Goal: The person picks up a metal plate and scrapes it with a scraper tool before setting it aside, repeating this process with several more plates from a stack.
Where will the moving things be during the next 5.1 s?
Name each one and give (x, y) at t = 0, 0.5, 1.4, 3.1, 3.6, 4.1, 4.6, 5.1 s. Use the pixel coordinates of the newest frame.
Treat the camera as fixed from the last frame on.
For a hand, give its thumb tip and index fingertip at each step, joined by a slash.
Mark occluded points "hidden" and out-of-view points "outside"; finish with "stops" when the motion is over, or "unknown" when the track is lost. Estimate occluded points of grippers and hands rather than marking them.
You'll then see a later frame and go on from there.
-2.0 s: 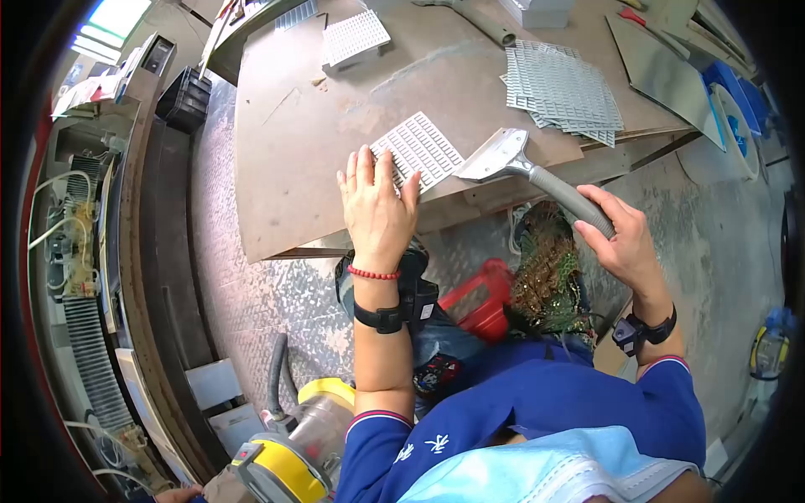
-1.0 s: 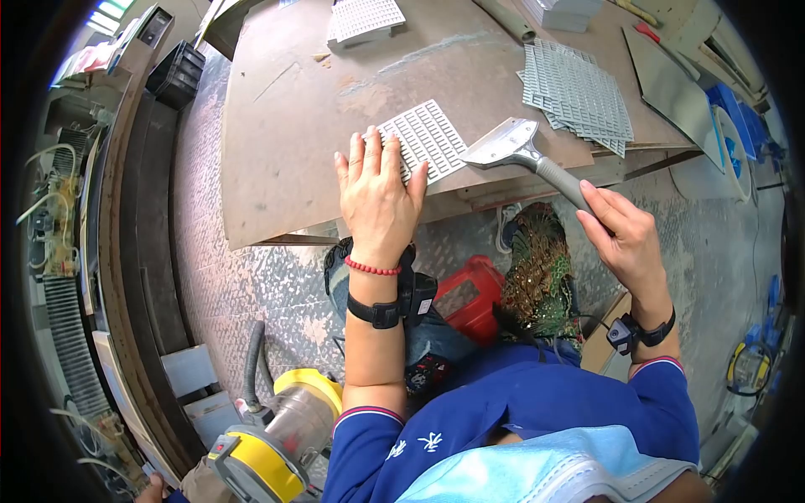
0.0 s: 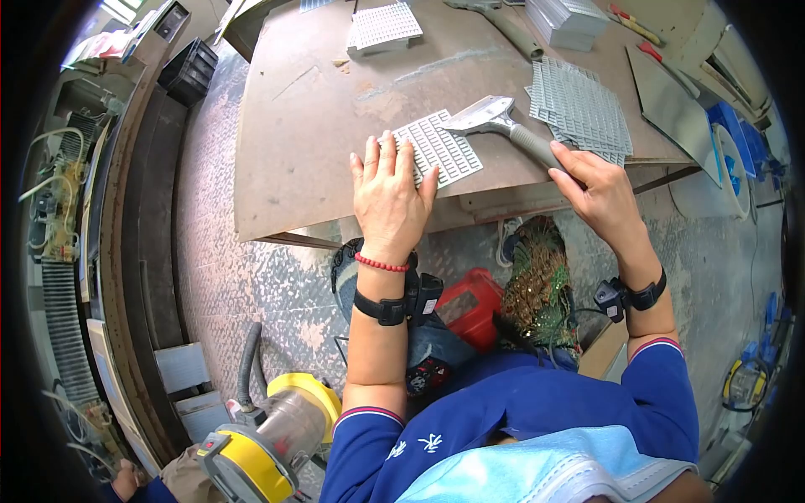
scraper with gray handle: (517, 133) (510, 119) (531, 186) hidden (530, 194) (511, 166) stops
left hand: (432, 169)/(405, 142) (429, 167)/(403, 142) (407, 164)/(387, 144) unknown
right hand: (557, 173)/(554, 143) (552, 154)/(552, 127) (578, 227)/(575, 198) unknown

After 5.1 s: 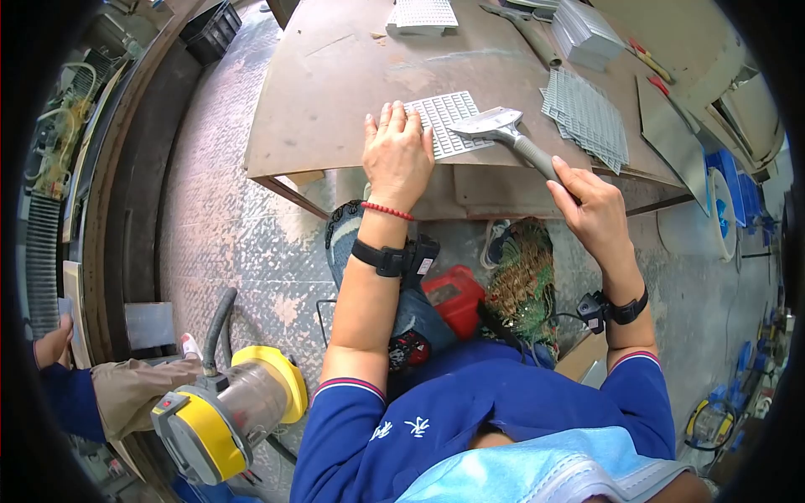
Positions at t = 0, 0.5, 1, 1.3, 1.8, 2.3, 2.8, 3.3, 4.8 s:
scraper with gray handle: (521, 143) (514, 132) (521, 139) (508, 121) (516, 132) (521, 140) (513, 125) (508, 118) (531, 165)
right hand: (555, 185)/(556, 160) (547, 172)/(549, 147) (552, 178)/(553, 153) (542, 157)/(543, 133) (544, 169)/(546, 145) (549, 179)/(551, 153) (545, 159)/(545, 135) (543, 154)/(543, 131) (567, 206)/(567, 179)

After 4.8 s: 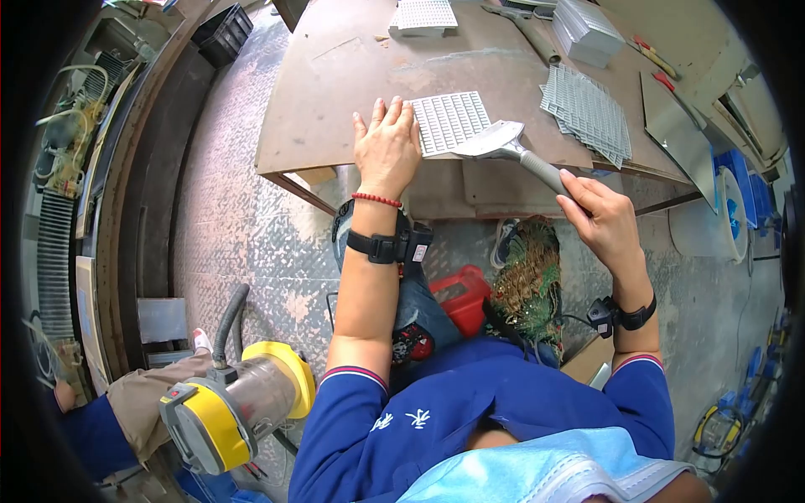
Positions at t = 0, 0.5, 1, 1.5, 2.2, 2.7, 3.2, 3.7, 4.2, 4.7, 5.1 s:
scraper with gray handle: (527, 158) (521, 147) (521, 148) (515, 136) (518, 139) (516, 135) (511, 128) (508, 126) (501, 108) (520, 167) (509, 148)
right hand: (564, 199)/(563, 172) (557, 183)/(555, 158) (559, 189)/(558, 162) (552, 177)/(551, 151) (550, 177)/(552, 153) (546, 173)/(547, 150) (539, 165)/(541, 141) (535, 163)/(538, 139) (536, 142)/(538, 120) (553, 210)/(556, 184) (540, 187)/(543, 161)

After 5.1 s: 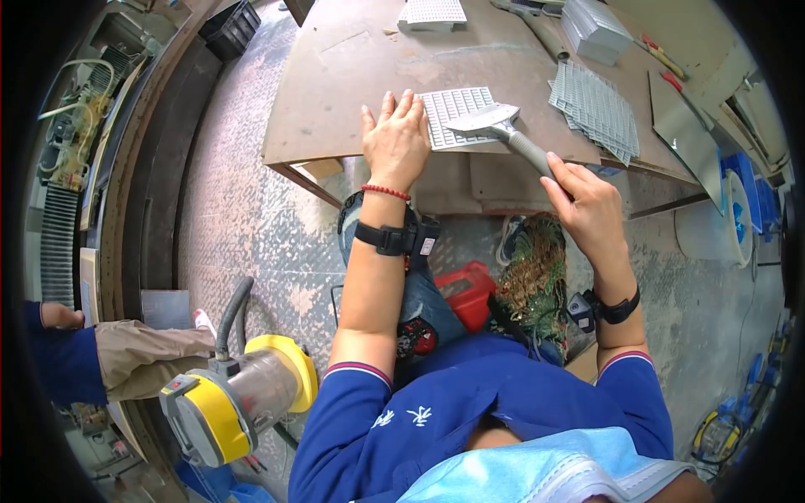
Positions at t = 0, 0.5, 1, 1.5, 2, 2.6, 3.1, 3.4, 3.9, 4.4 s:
scraper with gray handle: (517, 141) (514, 133) (508, 119) (499, 107) (495, 95) (525, 158) (514, 141) (507, 127) (493, 104) (521, 145)
right hand: (548, 181)/(551, 155) (545, 172)/(547, 147) (537, 157)/(540, 131) (532, 146)/(534, 123) (526, 128)/(528, 109) (560, 201)/(563, 174) (548, 179)/(549, 154) (540, 164)/(541, 138) (525, 136)/(526, 115) (560, 184)/(563, 157)

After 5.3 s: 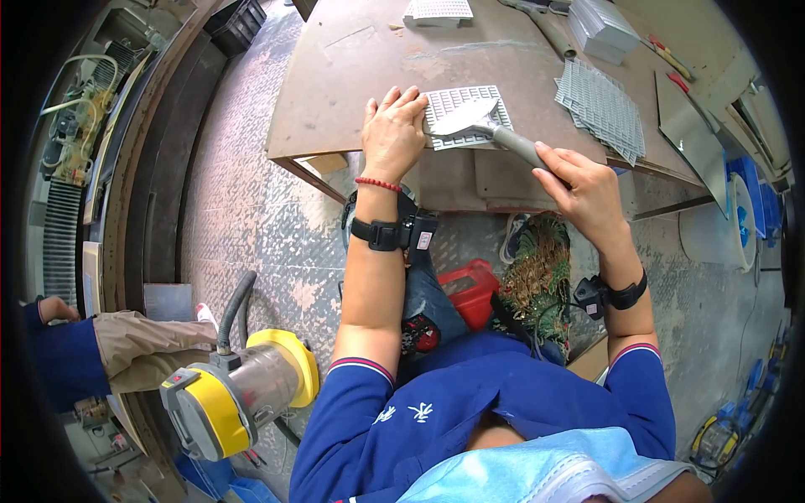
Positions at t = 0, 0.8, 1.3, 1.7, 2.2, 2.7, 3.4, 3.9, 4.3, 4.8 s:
perforated metal plate: (465, 117) (465, 118) (464, 117) (463, 116) (465, 116) (466, 116) (468, 121) (216, 105) (269, 119) (265, 105)
scraper with gray handle: (499, 135) (494, 128) (493, 127) (489, 124) (477, 110) (470, 91) (512, 74) (511, 77) (511, 78) (512, 86)
left hand: (422, 110)/(425, 98) (410, 112)/(423, 94) (516, 186)/(516, 156) (510, 175)/(507, 143) (509, 175)/(506, 142) (506, 176)/(506, 140) (449, 158)/(447, 127) (224, 131)/(220, 134) (254, 144)/(254, 149) (254, 144)/(252, 136)
right hand: (542, 172)/(540, 146) (537, 163)/(534, 137) (536, 163)/(533, 137) (532, 158)/(530, 132) (519, 142)/(515, 115) (511, 118)/(512, 94) (550, 117)/(551, 99) (550, 121)/(552, 102) stops

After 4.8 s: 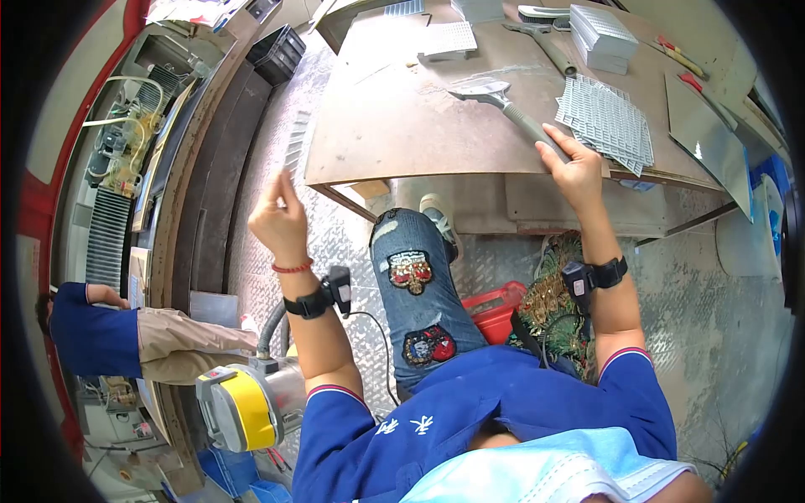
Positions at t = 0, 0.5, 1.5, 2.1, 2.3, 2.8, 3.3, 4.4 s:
perforated metal plate: (296, 143) (540, 203) (551, 253) (531, 241) (523, 233) (508, 223) (487, 225) (431, 116)
scraper with gray handle: (511, 111) (521, 125) (521, 125) (521, 125) (521, 125) (525, 122) (548, 188) (537, 154)
left hand: (289, 174)/(287, 168) (515, 240)/(529, 231) (518, 239)/(523, 247) (508, 230)/(515, 236) (498, 222)/(508, 227) (483, 217)/(489, 220) (454, 203)/(464, 210) (391, 118)/(406, 112)
right hand: (541, 143)/(545, 125) (596, 212)/(585, 217) (587, 265)/(573, 270) (594, 252)/(582, 234) (589, 200)/(596, 173) (571, 163)/(566, 130) (608, 210)/(598, 173) (574, 199)/(579, 167)

